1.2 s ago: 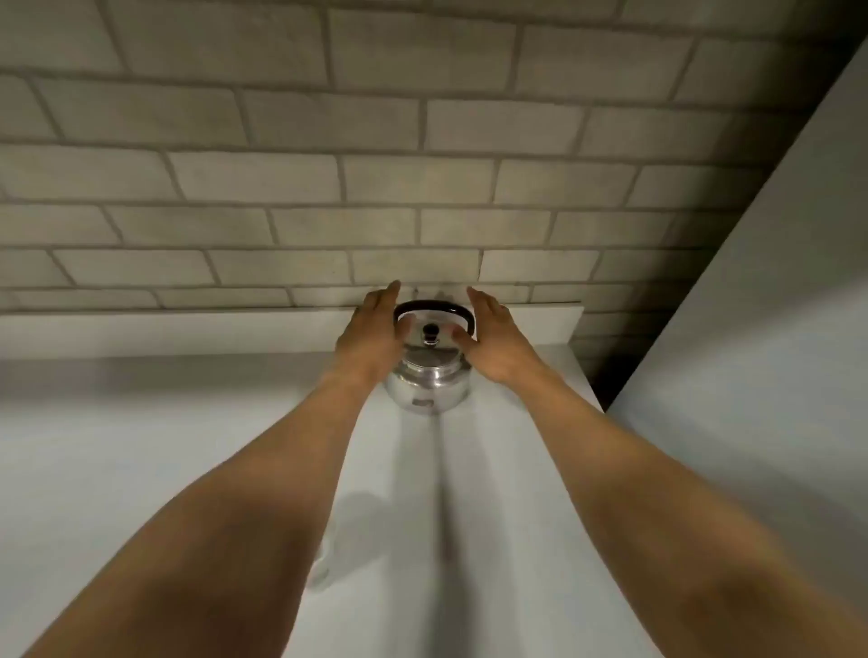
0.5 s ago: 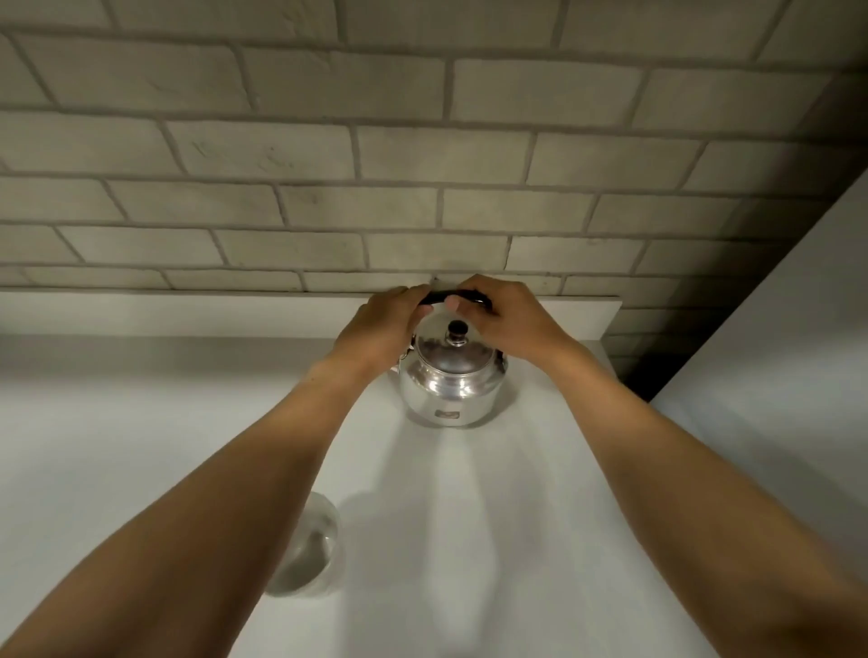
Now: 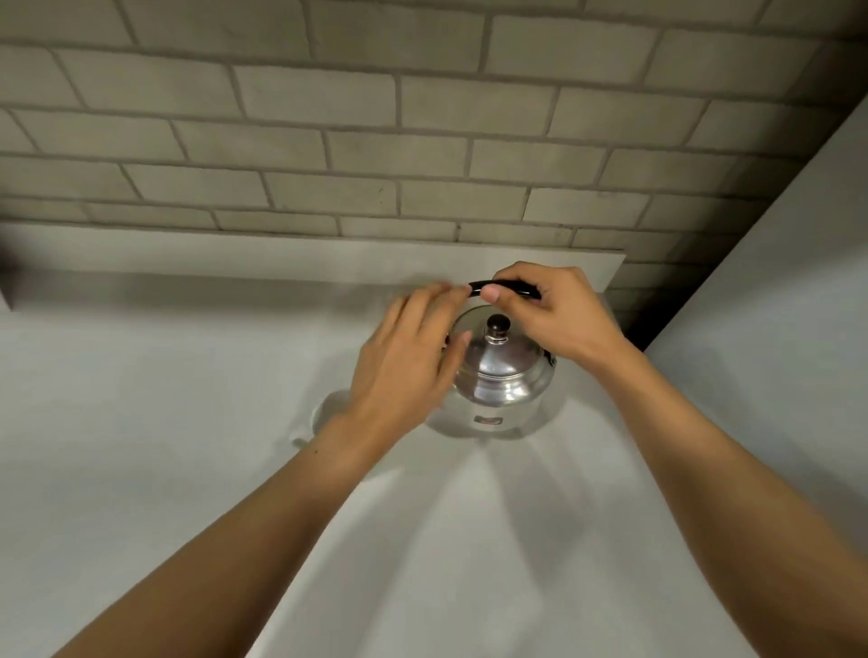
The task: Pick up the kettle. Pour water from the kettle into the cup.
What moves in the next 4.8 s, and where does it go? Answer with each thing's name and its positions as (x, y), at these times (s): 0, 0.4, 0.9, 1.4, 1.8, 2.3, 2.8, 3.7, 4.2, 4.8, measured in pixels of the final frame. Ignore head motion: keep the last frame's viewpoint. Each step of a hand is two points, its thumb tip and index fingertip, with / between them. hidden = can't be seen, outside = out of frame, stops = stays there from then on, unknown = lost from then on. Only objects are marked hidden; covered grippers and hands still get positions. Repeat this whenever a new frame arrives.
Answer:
silver kettle with black handle: (496, 366) (511, 428) (500, 433) (493, 427) (501, 418) (510, 415) (503, 402) (495, 402) stops
left hand: (464, 332)/(460, 289) (506, 453)/(492, 393) (492, 451)/(467, 394) (466, 447)/(442, 391) (472, 436)/(442, 378) (480, 427)/(449, 369) (473, 414)/(437, 361) (462, 417)/(427, 364) (455, 422)/(424, 370) (454, 419)/(422, 367)
right hand: (488, 286)/(487, 291) (490, 341)/(489, 339) (436, 338)/(445, 327) (374, 356)/(394, 343) (362, 358)/(380, 343) (360, 354)/(378, 342) (343, 351)/(368, 333) (331, 354)/(361, 337) (328, 361)/(356, 337) (323, 361)/(355, 338)

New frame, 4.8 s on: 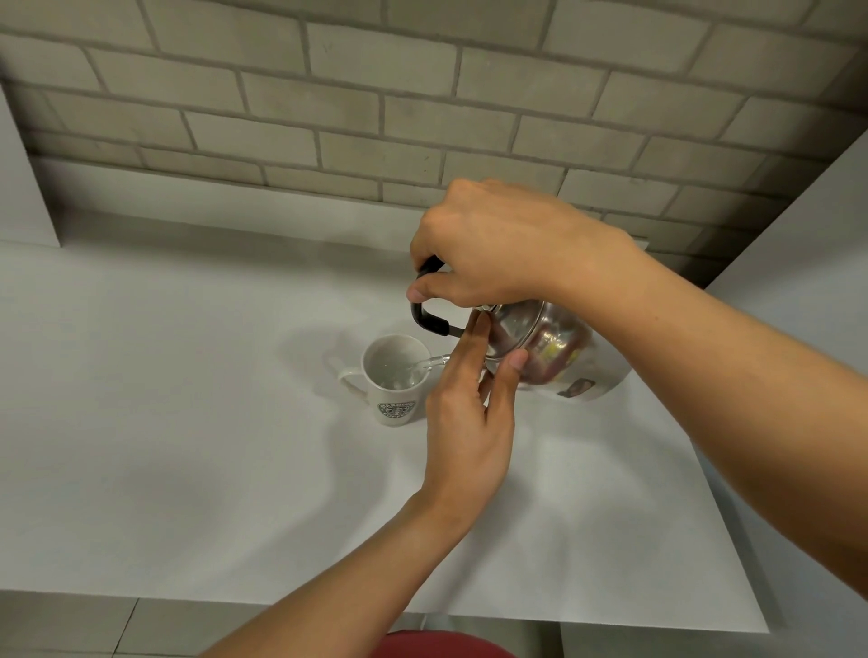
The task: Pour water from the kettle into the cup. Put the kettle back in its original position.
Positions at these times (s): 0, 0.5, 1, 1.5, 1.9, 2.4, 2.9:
silver kettle with black handle: (545, 339) (538, 347) (530, 365) (545, 353) (513, 287) (496, 258) (497, 244)
left hand: (514, 348)/(484, 304) (507, 355)/(478, 312) (505, 359)/(499, 353) (509, 293)/(523, 262) (484, 229)/(494, 211) (473, 213)/(487, 199) (484, 195)/(491, 176)
right hand: (403, 288)/(427, 273) (410, 282)/(428, 273) (501, 272)/(500, 271) (543, 279)/(537, 274) (558, 233)/(545, 216) (537, 217)/(528, 209) (543, 207)/(539, 186)

